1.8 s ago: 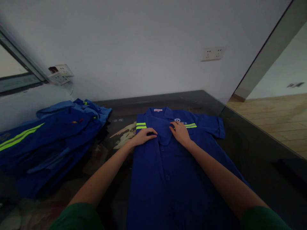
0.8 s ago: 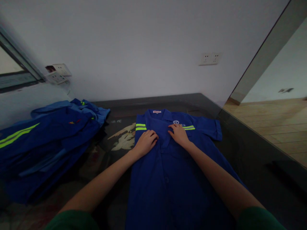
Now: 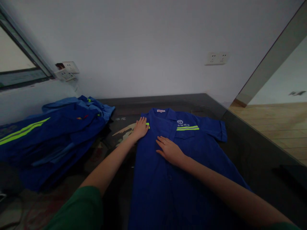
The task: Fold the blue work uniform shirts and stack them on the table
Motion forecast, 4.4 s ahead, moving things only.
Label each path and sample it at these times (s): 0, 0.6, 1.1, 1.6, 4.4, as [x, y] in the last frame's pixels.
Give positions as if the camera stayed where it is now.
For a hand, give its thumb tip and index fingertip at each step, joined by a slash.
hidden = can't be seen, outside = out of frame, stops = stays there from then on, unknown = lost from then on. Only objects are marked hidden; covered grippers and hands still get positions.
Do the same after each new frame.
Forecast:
blue short-sleeved work shirt: [175, 161] [175, 161] [176, 165] [181, 182] [185, 192]
left hand: [148, 126]/[147, 120] [149, 120]/[148, 116] [158, 135]/[159, 127] outside outside
right hand: [157, 149]/[155, 141] [161, 149]/[158, 139] [171, 158]/[167, 147] [163, 159]/[161, 152] outside

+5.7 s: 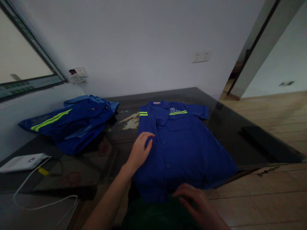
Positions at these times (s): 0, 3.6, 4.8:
blue short-sleeved work shirt: [175, 146] [159, 147] [156, 150]
left hand: [150, 141]/[155, 137] [150, 103]/[150, 102] [154, 118]/[153, 118]
right hand: [178, 197]/[170, 198] [184, 189]/[173, 176] [172, 196]/[161, 190]

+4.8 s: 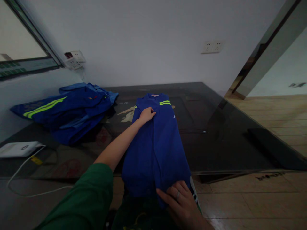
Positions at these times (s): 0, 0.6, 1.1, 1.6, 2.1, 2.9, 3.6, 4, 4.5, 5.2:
blue short-sleeved work shirt: [154, 146] [155, 146] [155, 143] [155, 138] [155, 137] [154, 133] [155, 132] [155, 132] [157, 135] [156, 132]
left hand: [155, 112]/[154, 112] [153, 111]/[154, 112] [152, 113]/[154, 113] [152, 112]/[154, 113] [151, 118]/[152, 117] [157, 120]/[157, 115] [157, 114]/[161, 110] [157, 115]/[161, 110] unknown
right hand: [169, 197]/[157, 190] [171, 195]/[164, 193] [160, 111]/[155, 110] [154, 111]/[154, 111] [153, 112]/[154, 113] [155, 108]/[153, 107] [163, 102]/[164, 100] [168, 98]/[169, 95] [172, 97]/[170, 94] [168, 94]/[167, 91]

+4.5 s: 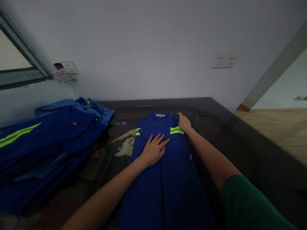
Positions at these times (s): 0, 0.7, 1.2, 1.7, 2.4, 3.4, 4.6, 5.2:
blue short-sleeved work shirt: [163, 171] [163, 174] [163, 174] [163, 180] [164, 204] [168, 228] outside outside
right hand: [180, 119]/[177, 115] [176, 117]/[174, 112] [166, 123]/[172, 118] [168, 128]/[168, 122] [173, 153]/[171, 143] unknown

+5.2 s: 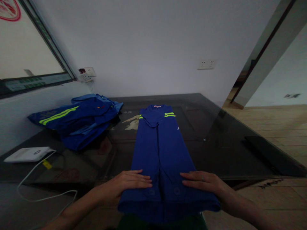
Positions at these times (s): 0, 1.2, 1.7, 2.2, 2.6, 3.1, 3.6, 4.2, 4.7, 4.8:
blue short-sleeved work shirt: [159, 155] [162, 142] [162, 141] [161, 142] [160, 143] [160, 143] [161, 140] [161, 140] [162, 138] [161, 136]
left hand: [138, 204]/[152, 188] [149, 117]/[149, 117] [145, 118]/[144, 118] [143, 118]/[144, 120] [144, 120]/[144, 118] [141, 119]/[141, 121] [142, 116]/[140, 117] [143, 116]/[142, 117] [142, 111]/[144, 109] [142, 111]/[143, 110]
right hand: [197, 193]/[182, 185] [171, 115]/[171, 113] [174, 117]/[173, 112] [174, 118]/[174, 112] [168, 123]/[167, 118] [180, 117]/[181, 120] [177, 115]/[178, 114] [176, 117]/[177, 114] [176, 111]/[174, 110] [177, 111]/[174, 109]

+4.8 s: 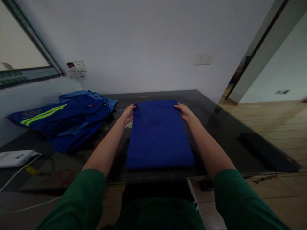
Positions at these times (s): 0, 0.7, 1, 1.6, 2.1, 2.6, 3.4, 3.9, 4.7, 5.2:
left hand: [137, 108]/[138, 107] [138, 114]/[138, 110] [147, 121]/[148, 116] [134, 122]/[134, 116] [133, 147]/[132, 139] [133, 150]/[133, 144] [147, 147]/[151, 139] [147, 145]/[149, 136] [160, 155]/[162, 143] [150, 150]/[152, 140]
right hand: [174, 108]/[171, 106] [173, 115]/[172, 110] [161, 121]/[160, 116] [175, 120]/[174, 115] [185, 148]/[182, 142] [183, 150]/[182, 148] [170, 144]/[167, 136] [161, 148]/[164, 136] [160, 155]/[162, 143] [173, 147]/[172, 139]

